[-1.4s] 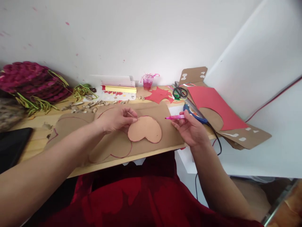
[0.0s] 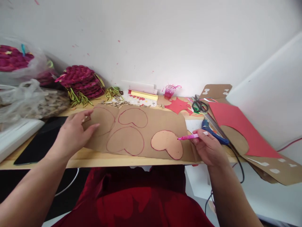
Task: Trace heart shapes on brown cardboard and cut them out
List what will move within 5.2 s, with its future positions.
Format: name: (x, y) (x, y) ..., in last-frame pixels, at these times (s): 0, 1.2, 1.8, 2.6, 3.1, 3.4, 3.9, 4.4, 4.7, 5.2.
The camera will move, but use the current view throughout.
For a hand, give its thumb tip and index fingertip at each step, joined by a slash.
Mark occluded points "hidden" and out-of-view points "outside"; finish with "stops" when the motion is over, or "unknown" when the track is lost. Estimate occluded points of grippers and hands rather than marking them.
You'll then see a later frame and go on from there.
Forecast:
pink marker pen: (191, 137) (184, 129) (183, 136) (183, 138) (183, 138) (184, 137) (181, 135) stops
tan heart-shaped template: (167, 143) (167, 143) (158, 138) stops
brown cardboard sheet with traced hearts: (137, 131) (123, 125) stops
left hand: (96, 120)/(90, 111) (134, 138)/(138, 130) (158, 146)/(159, 131) (160, 147)/(158, 133) (158, 144)/(157, 132) (151, 144)/(154, 133) (153, 152)/(156, 136) (153, 152)/(156, 138) (153, 152)/(157, 137) (151, 148)/(155, 136)
right hand: (198, 130)/(196, 133) (192, 122)/(189, 126) (192, 129)/(190, 133) (192, 132)/(189, 134) (192, 131)/(190, 135) (193, 131)/(190, 134) (191, 133)/(187, 134) (190, 133)/(185, 134) stops

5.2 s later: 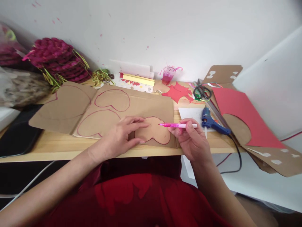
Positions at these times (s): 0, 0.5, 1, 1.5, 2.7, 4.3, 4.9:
left hand: (144, 139)/(149, 125) (142, 136)/(142, 119) (145, 137)/(148, 120) (137, 129)/(140, 124) (139, 130)/(143, 124) (155, 135)/(161, 140) (148, 138)/(159, 124)
right hand: (188, 121)/(182, 123) (193, 120)/(187, 121) (193, 121)/(186, 122) (194, 121)/(188, 122) (195, 120)/(188, 122) (193, 121)/(189, 124) (193, 122)/(187, 123)

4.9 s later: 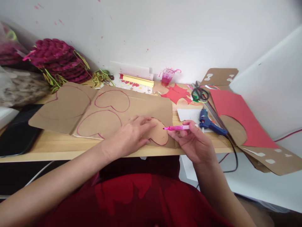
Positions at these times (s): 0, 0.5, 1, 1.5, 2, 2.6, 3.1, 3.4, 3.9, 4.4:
pink marker pen: (179, 127) (177, 130) (177, 126) (161, 123) (150, 121) (152, 118) (145, 118) (151, 116) (159, 115) (168, 115)
tan heart-shaped template: (156, 131) (153, 126) (150, 122) (145, 117) (142, 112) (141, 109) stops
right hand: (191, 123)/(185, 124) (189, 125)/(184, 126) (189, 120)/(185, 122) (173, 115)/(170, 119) (163, 112)/(160, 117) (163, 109)/(161, 114) (158, 108)/(156, 113) (162, 107)/(160, 113) (172, 107)/(168, 111) (168, 115)/(165, 114)

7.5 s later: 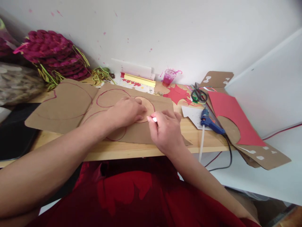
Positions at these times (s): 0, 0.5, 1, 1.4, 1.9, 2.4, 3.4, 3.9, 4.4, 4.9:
pink marker pen: (152, 119) (169, 114) (172, 114) (180, 113) (181, 114) (184, 111) (184, 107) (186, 108) (183, 108) (183, 108)
tan heart-shaped template: (144, 109) (144, 109) (150, 113) (160, 118) (162, 118) (166, 116) (166, 113) stops
right hand: (150, 118)/(150, 122) (173, 108)/(169, 112) (183, 109)/(178, 112) (192, 108)/(186, 111) (193, 110)/(187, 112) (196, 106)/(190, 109) (195, 103)/(191, 109) (198, 103)/(193, 109) (194, 103)/(190, 107) (193, 104)/(189, 107)

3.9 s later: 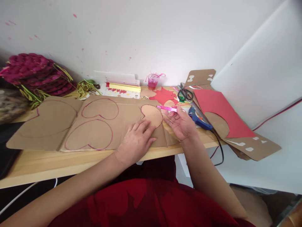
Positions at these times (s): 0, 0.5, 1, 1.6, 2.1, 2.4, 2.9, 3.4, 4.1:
pink marker pen: (168, 108) (166, 109) (165, 109) (165, 109) (162, 111) (162, 113) (161, 107) stops
left hand: (153, 137)/(154, 128) (153, 139)/(154, 131) (154, 142)/(156, 135) (153, 143)/(155, 135) (151, 142)/(152, 135) (151, 143)/(152, 135) (150, 143)/(152, 135) (150, 143)/(151, 135) (144, 135)/(146, 136)
right hand: (177, 103)/(175, 109) (174, 103)/(172, 108) (174, 104)/(171, 107) (172, 102)/(171, 107) (171, 104)/(168, 108) (170, 105)/(168, 109) (169, 100)/(167, 104) stops

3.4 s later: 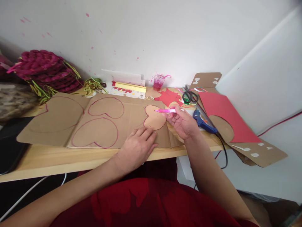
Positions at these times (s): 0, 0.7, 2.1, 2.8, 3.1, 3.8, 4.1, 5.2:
pink marker pen: (166, 111) (166, 110) (168, 111) (167, 112) (168, 113) (169, 111) (170, 110) (170, 117)
tan heart-shaped template: (155, 117) (155, 117) (155, 117) (155, 117) (155, 117) (155, 117) (155, 117) (157, 125)
left hand: (155, 144)/(156, 136) (149, 135)/(151, 136) (146, 113)/(149, 111) (145, 114)/(150, 111) (142, 111)/(145, 108) (143, 114)/(147, 111) (144, 116)/(147, 112) (150, 125)/(151, 121)
right hand: (174, 104)/(173, 108) (174, 103)/(171, 107) (175, 105)/(173, 108) (175, 106)/(173, 108) (176, 106)/(173, 109) (179, 104)/(176, 109) (179, 104)/(176, 108) (179, 111)/(175, 114)

